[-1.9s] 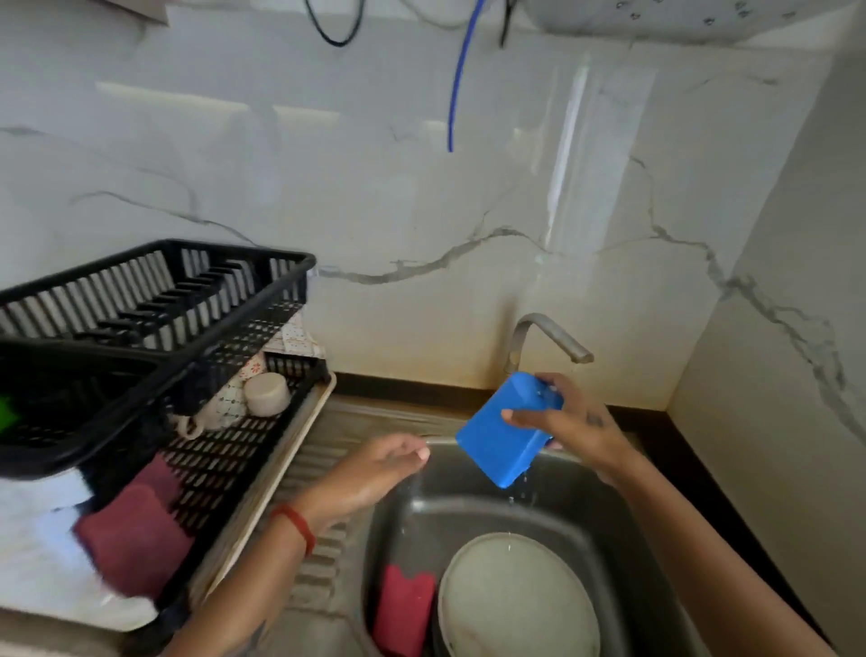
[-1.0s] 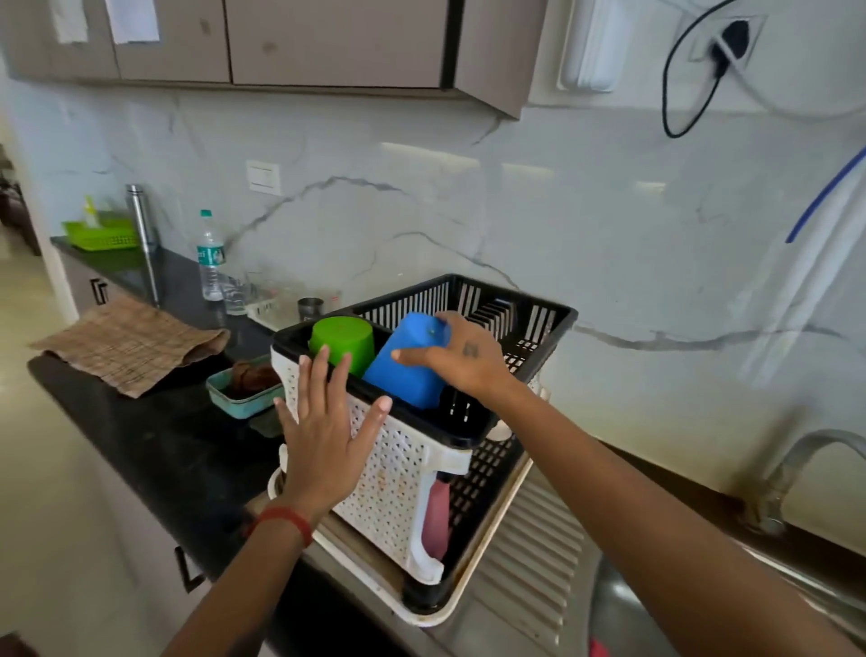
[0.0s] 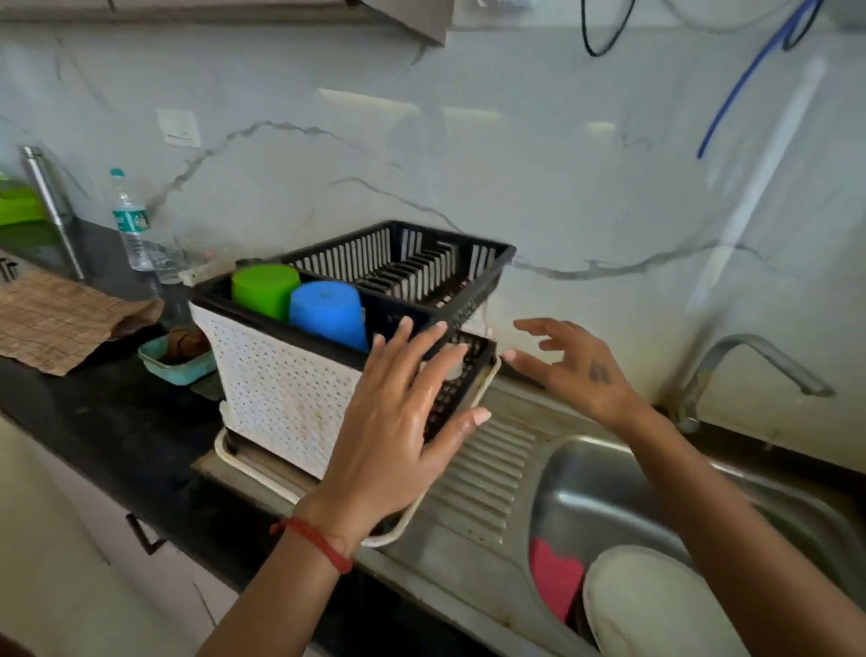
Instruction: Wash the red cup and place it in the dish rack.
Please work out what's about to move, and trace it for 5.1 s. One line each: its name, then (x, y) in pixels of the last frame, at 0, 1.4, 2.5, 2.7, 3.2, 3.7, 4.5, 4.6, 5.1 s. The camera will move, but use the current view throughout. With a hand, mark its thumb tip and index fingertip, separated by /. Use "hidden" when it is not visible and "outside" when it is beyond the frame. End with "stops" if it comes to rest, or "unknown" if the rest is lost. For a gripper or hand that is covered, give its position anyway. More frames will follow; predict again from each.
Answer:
red plastic cup: (555, 577) (617, 573) (761, 437) (767, 429) (755, 440) (767, 444) (747, 450) (750, 440) (755, 438)
left hand: (481, 405)/(462, 345) (589, 611)/(567, 521) (744, 421)/(738, 430) (751, 418)/(742, 424) (752, 428)/(713, 421) (742, 416)/(739, 431) (744, 418)/(724, 438) (728, 412)/(725, 433) (734, 413)/(727, 424)
right hand: (503, 347)/(511, 321) (629, 580)/(623, 568) (757, 468)/(737, 450) (728, 456)/(715, 433) (733, 480)/(714, 454) (743, 479)/(737, 483) (760, 495)/(725, 469) (742, 481)/(726, 471) (724, 478)/(711, 475)

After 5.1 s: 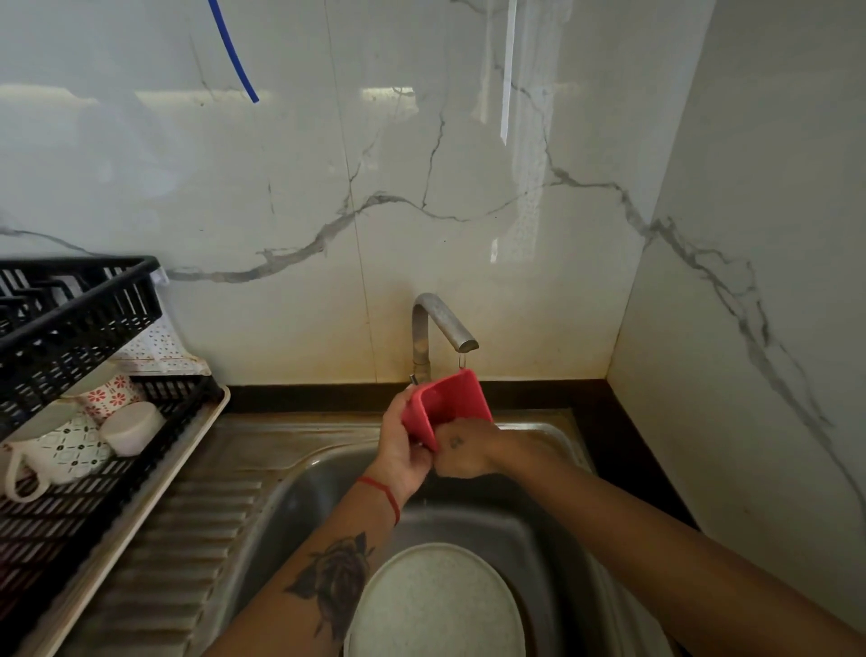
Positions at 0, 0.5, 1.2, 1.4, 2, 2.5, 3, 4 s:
red plastic cup: (447, 408) (449, 404) (456, 392) (452, 410) (462, 392) (452, 411) (446, 407) (457, 423)
left hand: (422, 389)/(432, 396) (425, 393)/(440, 398) (424, 377)/(448, 397) (430, 382)/(448, 392) (439, 380)/(454, 388) (440, 388)/(431, 393) (433, 408)/(448, 401) (454, 413)/(455, 403)
right hand: (429, 462)/(423, 462) (430, 449)/(428, 455) (446, 443)/(445, 442) (438, 450)/(440, 447) (433, 435)/(432, 436) (443, 474)/(439, 473) (438, 455)/(429, 430) (454, 453)/(457, 371)

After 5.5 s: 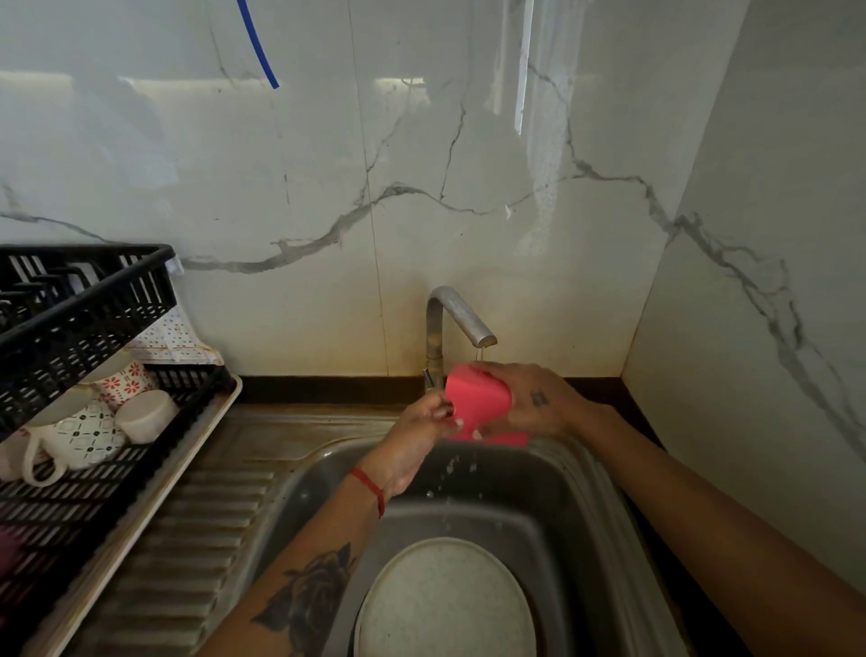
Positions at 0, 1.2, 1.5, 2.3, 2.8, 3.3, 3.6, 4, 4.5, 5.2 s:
red plastic cup: (478, 401) (462, 403) (477, 404) (468, 409) (488, 423) (456, 407) (495, 410) (472, 396) (493, 422) (470, 477)
left hand: (469, 415)/(471, 391) (461, 414)/(467, 404) (458, 410)/(457, 396) (452, 397)/(484, 413) (483, 403)/(463, 391) (425, 381)/(439, 381) (450, 382)/(475, 390) (461, 387)/(475, 390) (459, 382)/(465, 389) (428, 454)/(453, 490)
right hand: (471, 433)/(468, 355) (450, 438)/(446, 357) (479, 377)/(473, 371) (465, 429)/(474, 371) (463, 447)/(499, 398) (442, 451)/(473, 371) (471, 450)/(505, 384) (478, 429)/(489, 349) (498, 439)/(505, 413) (466, 507)/(491, 437)

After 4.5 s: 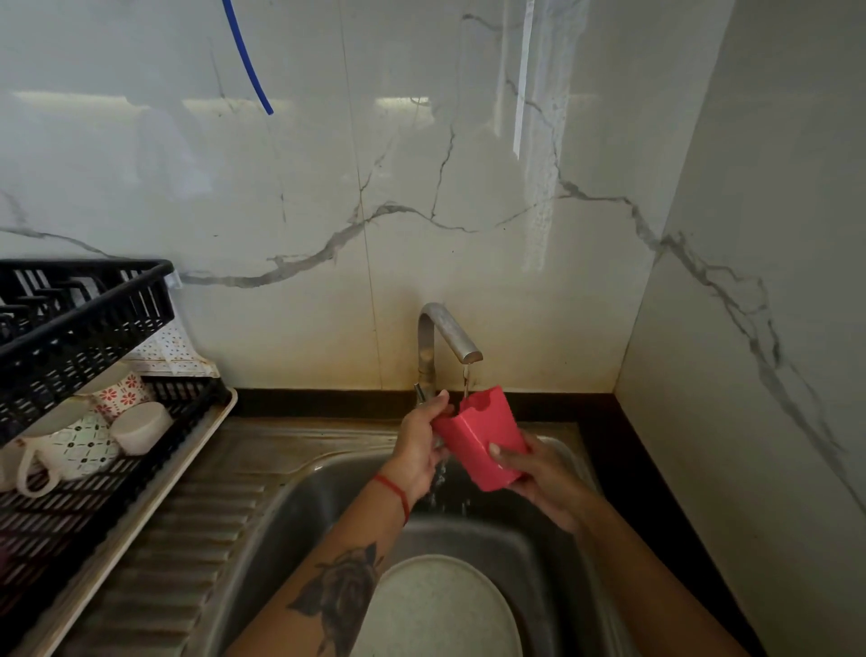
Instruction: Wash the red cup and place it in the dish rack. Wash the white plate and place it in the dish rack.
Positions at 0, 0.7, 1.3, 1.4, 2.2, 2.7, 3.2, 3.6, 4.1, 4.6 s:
red plastic cup: (482, 438) (458, 492) (380, 459) (320, 428) outside outside outside stops
white plate: (437, 618) (437, 618) (437, 618) (437, 618) (437, 618) (437, 618) (437, 618) (437, 618) (437, 618) (441, 644)
left hand: (447, 397)/(454, 404) (415, 469)/(441, 505) (287, 488)/(289, 476) (204, 475)/(210, 451) outside outside outside outside/(45, 570) outside/(351, 637) outside
right hand: (484, 454)/(494, 429) (450, 523)/(478, 453) (347, 451)/(391, 407) (268, 419)/(328, 364) outside outside outside (102, 578)/(123, 485) outside/(428, 639) outside

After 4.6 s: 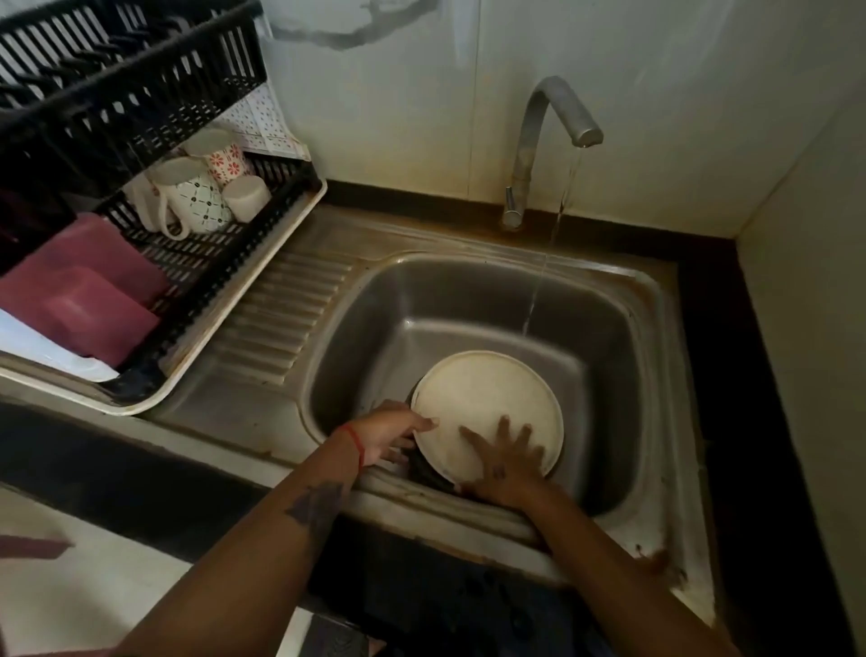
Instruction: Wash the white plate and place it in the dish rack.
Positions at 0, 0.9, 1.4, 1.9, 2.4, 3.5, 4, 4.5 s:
white plate: (487, 417) (503, 313) (496, 276) (548, 230) (546, 244) (510, 234) (538, 251) (513, 252)
left hand: (438, 424)/(430, 420) (446, 353)/(427, 356) (431, 274)/(436, 264) (456, 230)/(484, 236) (460, 237)/(487, 249) (426, 206)/(427, 207) (449, 228)/(452, 218) (431, 240)/(427, 236)
right hand: (455, 484)/(461, 421) (575, 283)/(567, 271) (556, 276)/(610, 228) (512, 322)/(491, 278) (553, 336)/(517, 284) (528, 314)/(507, 258) (490, 326)/(474, 248) (494, 325)/(475, 277)

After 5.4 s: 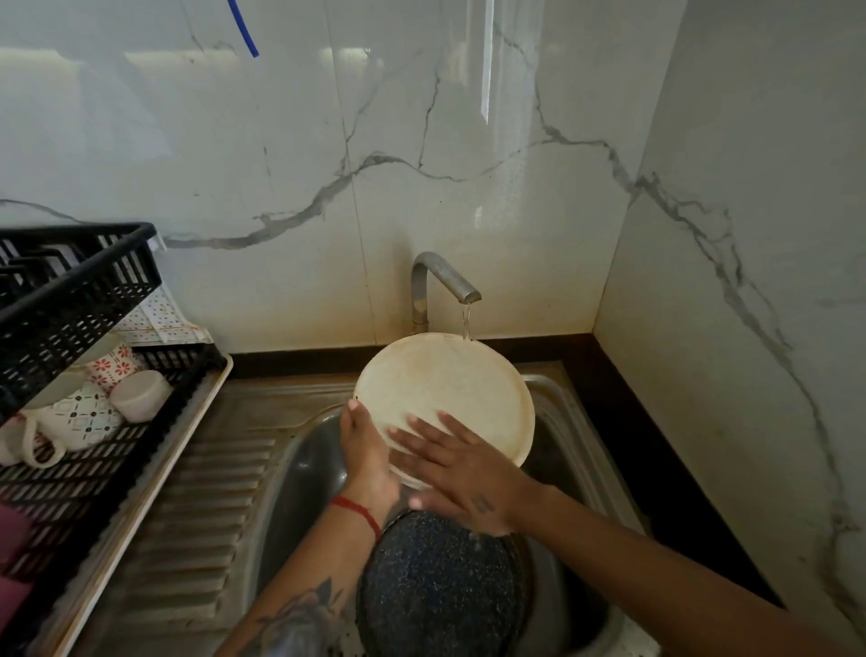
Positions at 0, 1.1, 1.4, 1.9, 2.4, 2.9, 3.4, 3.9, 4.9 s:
white plate: (444, 408) (434, 386) (443, 404) (445, 409) (443, 409) (453, 405) (404, 385) (445, 407) (449, 438)
left hand: (353, 399)/(363, 398) (366, 393)/(343, 379) (354, 393)/(354, 377) (357, 412)/(361, 402) (366, 403)/(382, 391) (378, 394)/(386, 374) (332, 368)/(345, 346) (365, 390)/(375, 368) (370, 436)/(392, 439)
right hand: (408, 491)/(385, 443) (412, 462)/(389, 414) (453, 390)/(465, 341) (446, 368)/(465, 329) (454, 376)/(483, 339) (408, 353)/(442, 314) (465, 471)/(447, 427) (369, 399)/(380, 344) (508, 390)/(498, 397)

